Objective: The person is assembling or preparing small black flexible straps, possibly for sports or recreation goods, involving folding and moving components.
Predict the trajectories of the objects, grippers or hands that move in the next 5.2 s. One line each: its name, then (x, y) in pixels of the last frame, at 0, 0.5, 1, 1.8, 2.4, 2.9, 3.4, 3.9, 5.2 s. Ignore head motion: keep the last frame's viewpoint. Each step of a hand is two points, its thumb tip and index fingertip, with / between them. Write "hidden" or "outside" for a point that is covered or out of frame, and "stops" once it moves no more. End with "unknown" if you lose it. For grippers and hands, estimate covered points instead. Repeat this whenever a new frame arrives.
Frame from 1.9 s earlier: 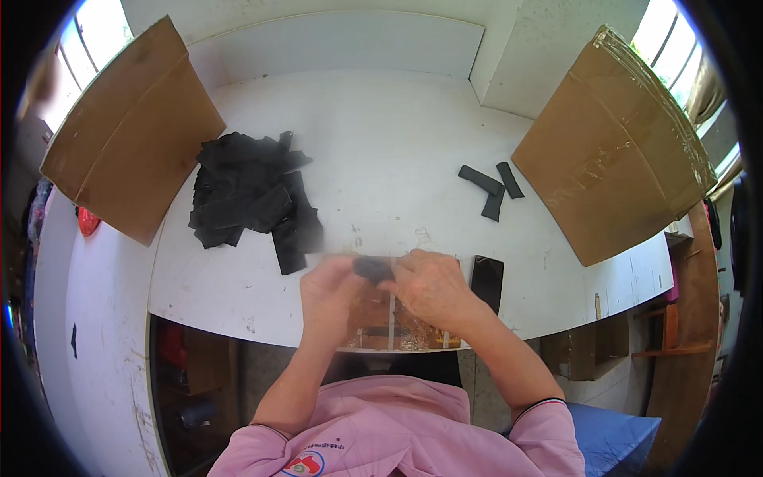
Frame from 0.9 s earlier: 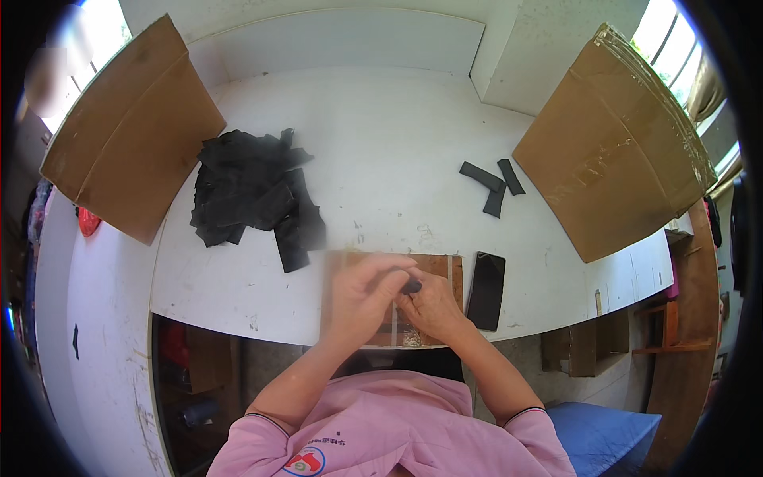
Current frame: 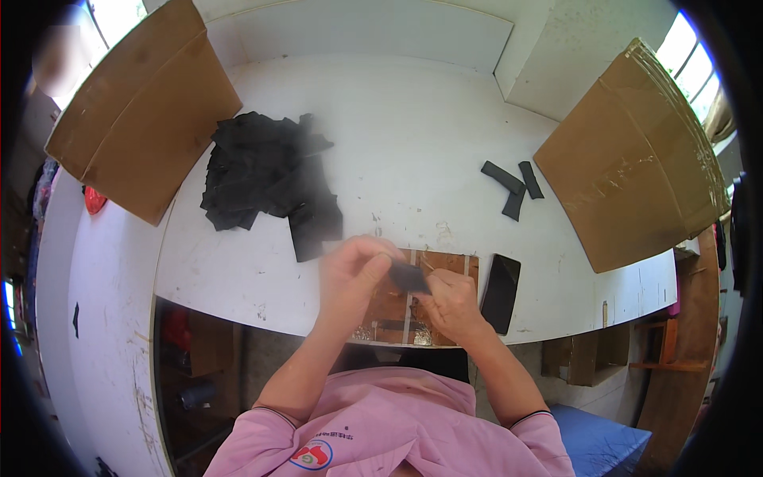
black fabric strap: (408, 277) (523, 159) (471, 141) stops
black fabric strap: (306, 236) (306, 236) (364, 295) (496, 365) (513, 355) (546, 342) (534, 331) (524, 343) (492, 319)
left hand: (398, 262)/(396, 262) (305, 237)/(283, 232) (298, 271)/(290, 274) (370, 323)/(369, 312) (384, 320)/(379, 310) (406, 300)/(404, 303) (406, 301)/(406, 288) (395, 304)/(397, 293) (398, 297)/(392, 281)
right hand: (409, 293)/(423, 292) (494, 208)/(463, 222) (359, 318)/(354, 324) (423, 308)/(423, 300) (414, 315)/(412, 302) (437, 301)/(429, 299) (443, 301)/(434, 302) (421, 302)/(417, 307) (420, 306)/(423, 300)

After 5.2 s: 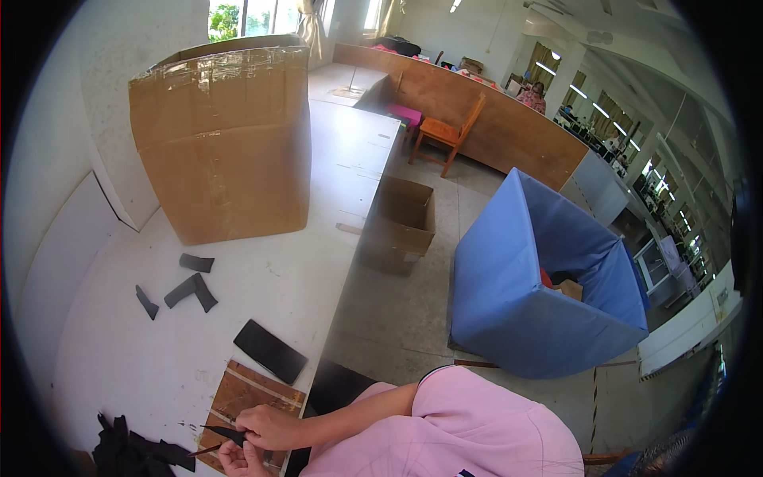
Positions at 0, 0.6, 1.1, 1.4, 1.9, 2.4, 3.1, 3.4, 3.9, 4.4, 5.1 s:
black fabric strap: (229, 434) (240, 420) (231, 444) (234, 434) (243, 459) (208, 451) (212, 453) (216, 445) (199, 460) (207, 454) (201, 462)
left hand: (244, 444)/(231, 442) (249, 444)/(240, 439) (242, 461)/(239, 453) (242, 458)/(233, 455) (245, 462)/(230, 455) (198, 461)/(191, 442) (193, 454)/(185, 440) (204, 454)/(186, 444) (203, 470)/(205, 472) (206, 464)/(205, 462) (204, 462)/(197, 452)
right hand: (250, 436)/(246, 432) (254, 444)/(254, 437) (246, 451)/(246, 448) (242, 449)/(251, 454) (236, 452)/(239, 450) (197, 434)/(212, 438) (201, 438)/(212, 441) (207, 431)/(217, 434) (220, 460)/(221, 444) stops

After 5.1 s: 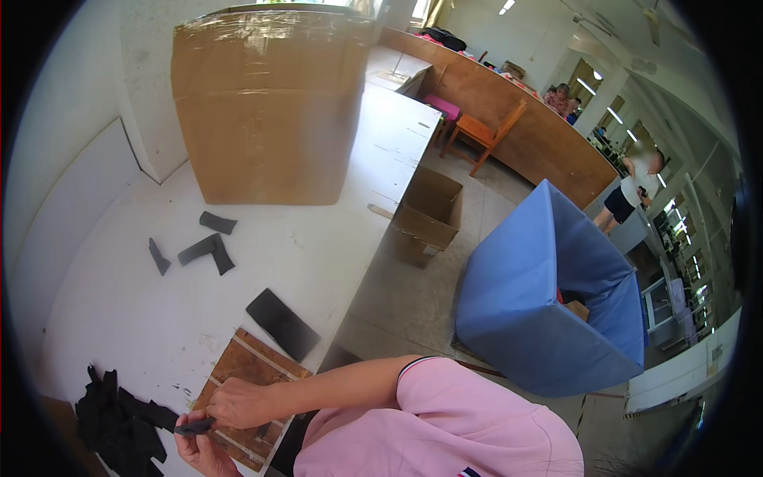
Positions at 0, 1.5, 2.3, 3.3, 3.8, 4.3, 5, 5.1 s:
black fabric strap: (194, 426) (253, 390) (252, 390) (248, 391) (200, 248) (196, 266) stops
black fabric strap: (161, 417) (161, 417) (161, 417) (161, 417) (161, 417) (248, 431) (255, 411) (253, 409)
left hand: (198, 427)/(193, 415) (215, 417)/(206, 405) (212, 420)/(204, 411) (205, 421)/(200, 418) (172, 413)/(170, 418) (241, 446)/(233, 442) (241, 436)/(239, 432) (237, 438)/(240, 434)
right hand: (220, 425)/(224, 413) (238, 408)/(224, 403) (241, 405)/(231, 403) (232, 411)/(229, 402) (193, 321)/(201, 332) (241, 438)/(239, 436) (263, 405)/(250, 404) (262, 403)/(249, 402)

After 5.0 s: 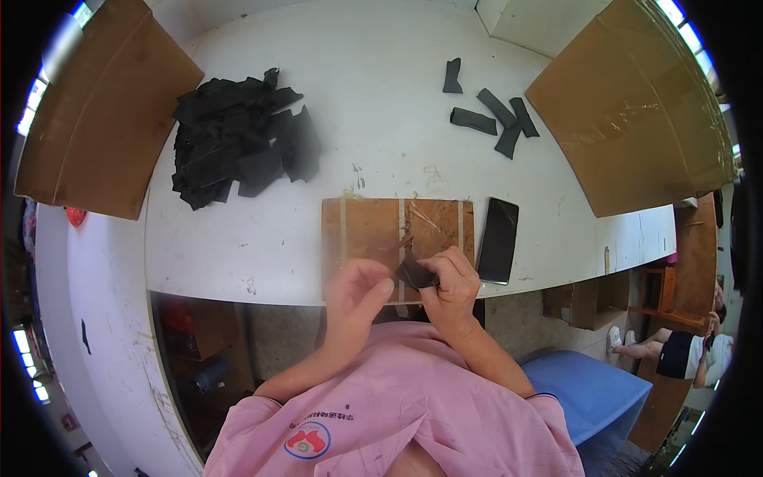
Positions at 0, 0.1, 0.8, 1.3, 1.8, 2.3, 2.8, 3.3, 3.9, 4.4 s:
black fabric strap: (416, 273) (417, 271) (407, 278) (389, 261) (387, 268) (398, 269) (404, 272) (391, 248) (373, 235) (362, 233)
left hand: (389, 282)/(387, 274) (389, 281)/(389, 279) (390, 278)/(388, 275) (398, 276)/(393, 275) (375, 278)/(373, 256) (370, 277)/(368, 255) (387, 277)/(390, 266) (341, 231)/(369, 202) (336, 228)/(358, 211) (345, 239)/(345, 241)
right hand: (425, 276)/(425, 266) (427, 274)/(426, 264) (415, 278)/(416, 262) (402, 286)/(408, 265) (394, 268)/(390, 261) (387, 257)/(385, 269) (409, 269)/(413, 267) (394, 216)/(396, 226) (371, 217)/(375, 235) (373, 248)/(394, 238)

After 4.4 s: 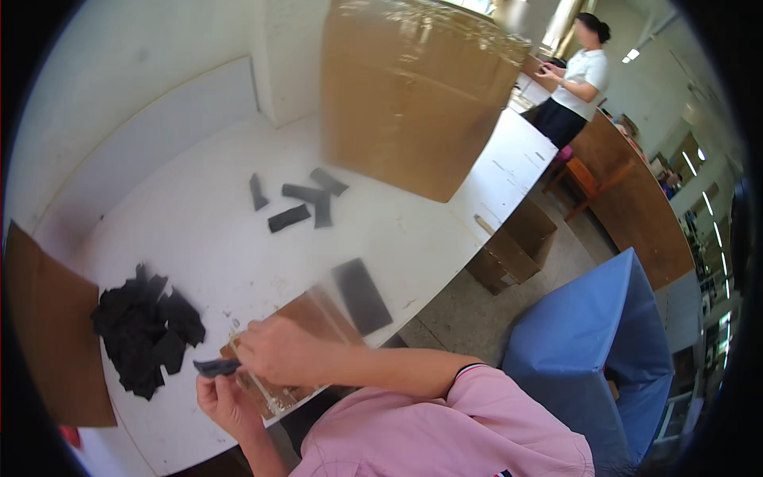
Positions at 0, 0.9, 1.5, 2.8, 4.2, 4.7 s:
black fabric strap: (216, 367) (290, 345) (297, 348) (290, 214) stops
black fabric strap: (186, 317) (186, 317) (186, 317) (194, 285) (318, 350) (324, 360)
left hand: (226, 372)/(228, 373) (275, 355)/(272, 347) (255, 361)/(247, 351) (192, 302)/(188, 306) (301, 369)/(297, 360) (294, 370)/(295, 370)
right hand: (248, 369)/(260, 354) (288, 354)/(280, 348) (280, 358)/(276, 349) (325, 372)/(329, 370) (314, 367)/(313, 357) (338, 359)/(328, 354)

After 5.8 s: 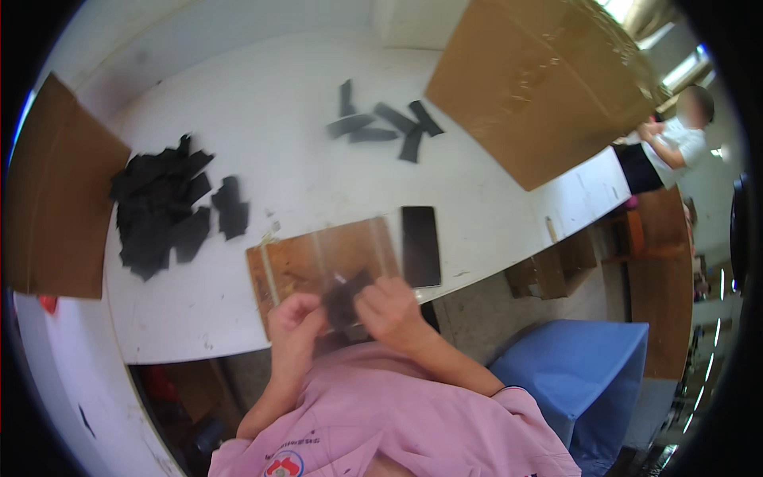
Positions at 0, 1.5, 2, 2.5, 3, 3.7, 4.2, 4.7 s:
black fabric strap: (346, 301) (297, 295) (277, 322) (252, 295) (292, 278) (338, 272) (293, 277) (381, 104)
left hand: (322, 310)/(324, 308) (281, 304)/(277, 295) (279, 313)/(257, 288) (223, 277)/(237, 260) (287, 277)/(281, 260) (336, 278)/(330, 271) (252, 273)/(264, 266) (238, 220)/(219, 216)
right hand: (364, 314)/(371, 313) (298, 292)/(303, 306) (281, 307)/(291, 307) (269, 262)/(284, 268) (302, 262)/(307, 262) (321, 291)/(319, 280) (312, 284)/(321, 273) (348, 163)/(335, 194)

